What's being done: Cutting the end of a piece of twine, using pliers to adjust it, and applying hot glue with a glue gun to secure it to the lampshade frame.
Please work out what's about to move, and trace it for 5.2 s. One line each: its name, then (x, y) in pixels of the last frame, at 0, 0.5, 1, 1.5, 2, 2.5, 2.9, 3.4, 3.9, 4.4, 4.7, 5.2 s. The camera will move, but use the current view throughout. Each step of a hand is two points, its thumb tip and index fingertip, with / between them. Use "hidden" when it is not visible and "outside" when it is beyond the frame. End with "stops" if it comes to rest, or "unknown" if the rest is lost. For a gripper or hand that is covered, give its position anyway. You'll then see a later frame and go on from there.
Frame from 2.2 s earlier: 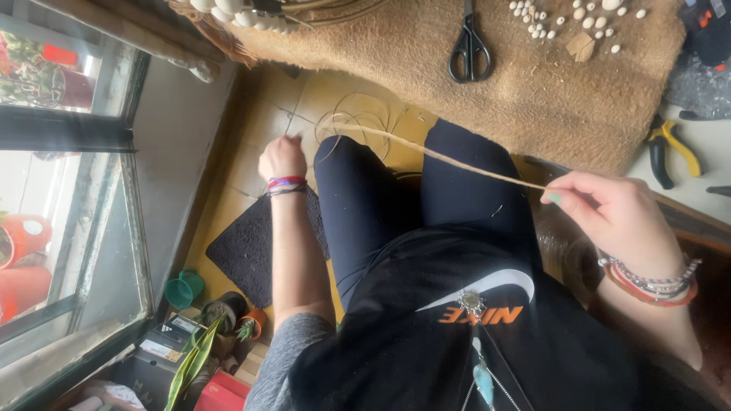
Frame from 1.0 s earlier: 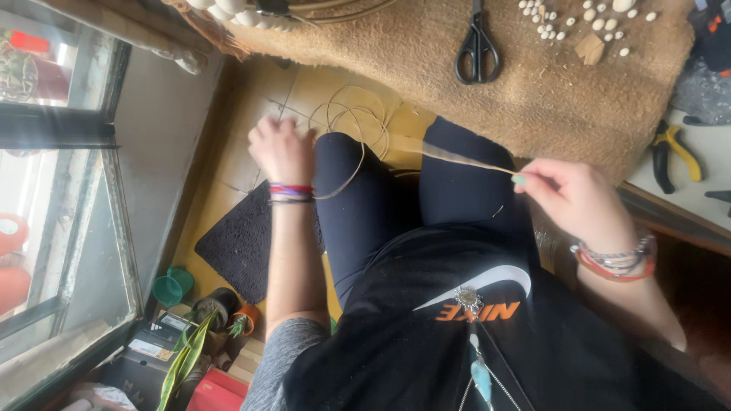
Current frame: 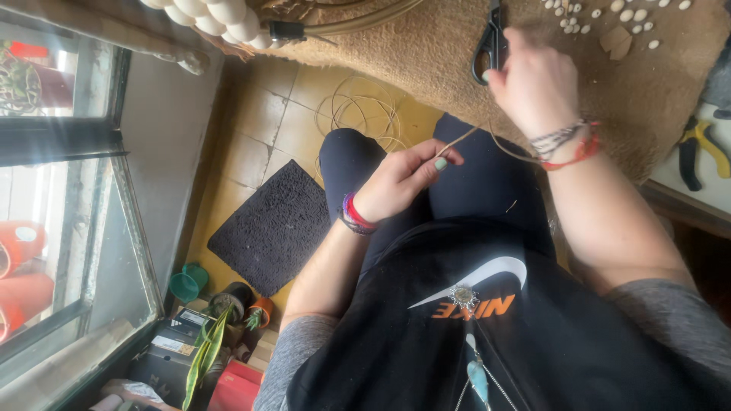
length of jute twine: (452, 144) (443, 149) (433, 205) (499, 177) (486, 160) (495, 214) (490, 216) (622, 246) (492, 139) (701, 156) (730, 160) (656, 180)
black-handled scissors: (491, 41) (543, 94) (570, 137) (574, 167) (537, 229) (524, 217) (540, 222) (670, 200) (504, 14) (502, 49) stops
yellow and black pliers: (697, 139) (697, 139) (697, 139) (697, 139) (697, 139) (697, 139) (697, 139) (697, 139) (697, 139) (697, 139) (697, 156) (629, 196)
left hand: (446, 167)/(461, 173) (418, 173)/(440, 175) (402, 228)/(402, 230) (489, 201)/(495, 192) (472, 177)/(486, 174) (485, 232)/(486, 242) (476, 234)/(473, 246) (612, 257)/(593, 268) (498, 160)/(504, 170) (686, 176)/(702, 184) (727, 176)/(722, 193) (657, 201)/(646, 208)
right hand: (493, 79)/(508, 41) (522, 143)/(538, 111) (531, 153)/(551, 134) (509, 180)/(548, 167) (533, 231)/(519, 241) (505, 271)/(509, 238) (516, 261)/(522, 240) (632, 263)/(664, 193) (504, 53)/(509, 57) (693, 174)/outside (684, 197)/outside (655, 225)/(660, 196)

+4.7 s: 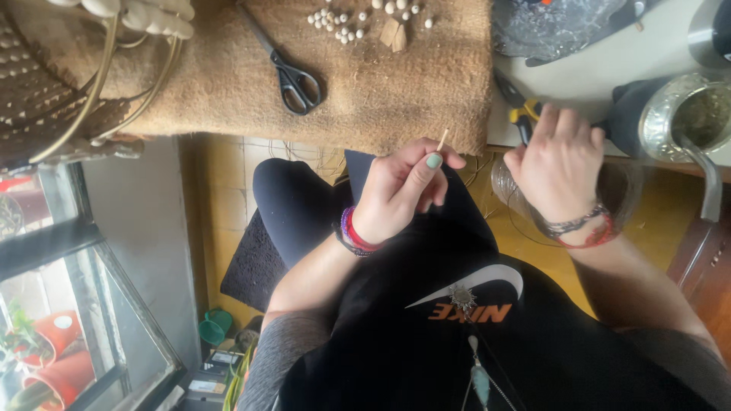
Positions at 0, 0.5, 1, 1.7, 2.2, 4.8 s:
length of jute twine: (442, 142) (334, 196) (258, 231) (243, 221) (237, 231) (79, 177)
yellow and black pliers: (524, 112) (447, 178) (345, 202) (336, 191) (329, 183) (257, 84)
left hand: (433, 162)/(460, 171) (324, 219)/(356, 217) (251, 252)/(278, 247) (240, 241)/(258, 252) (235, 244)/(251, 245) (94, 175)/(94, 171)
right hand: (522, 157)/(552, 119) (469, 202)/(457, 175) (366, 208)/(337, 193) (356, 203)/(331, 185) (348, 196)/(314, 174) (265, 107)/(247, 85)

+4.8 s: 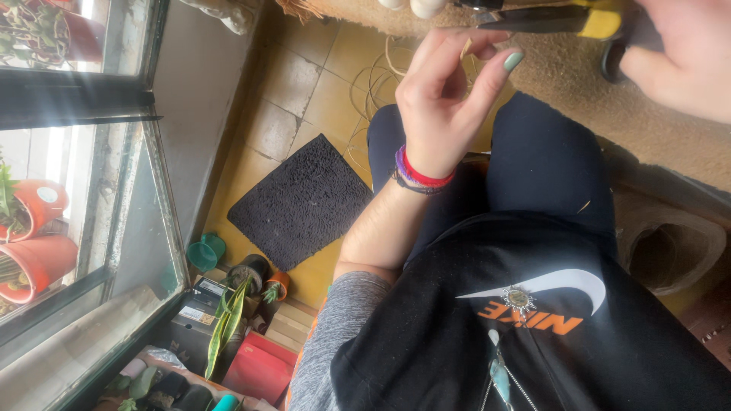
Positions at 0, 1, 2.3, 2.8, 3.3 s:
length of jute twine: (466, 48) (454, 67) outside outside outside
yellow and black pliers: (594, 21) hidden outside stops
left hand: (512, 57)/(507, 50) (499, 67)/(492, 73) outside outside outside

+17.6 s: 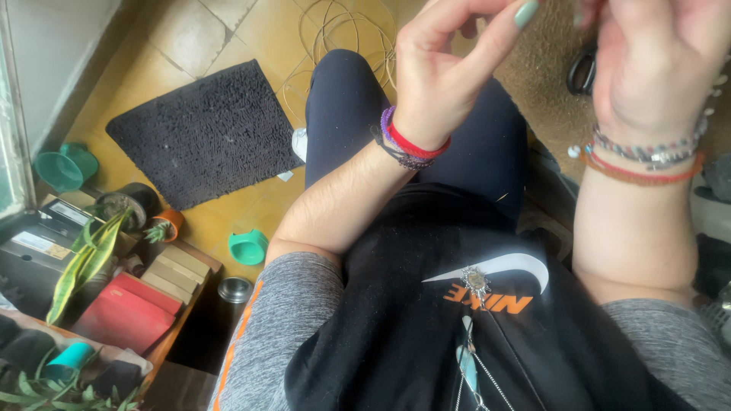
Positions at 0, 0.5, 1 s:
length of jute twine: (348, 32) (513, 68) (563, 83)
left hand: (524, 20)/(522, 24) (520, 23)/(521, 25) (503, 5)/outside

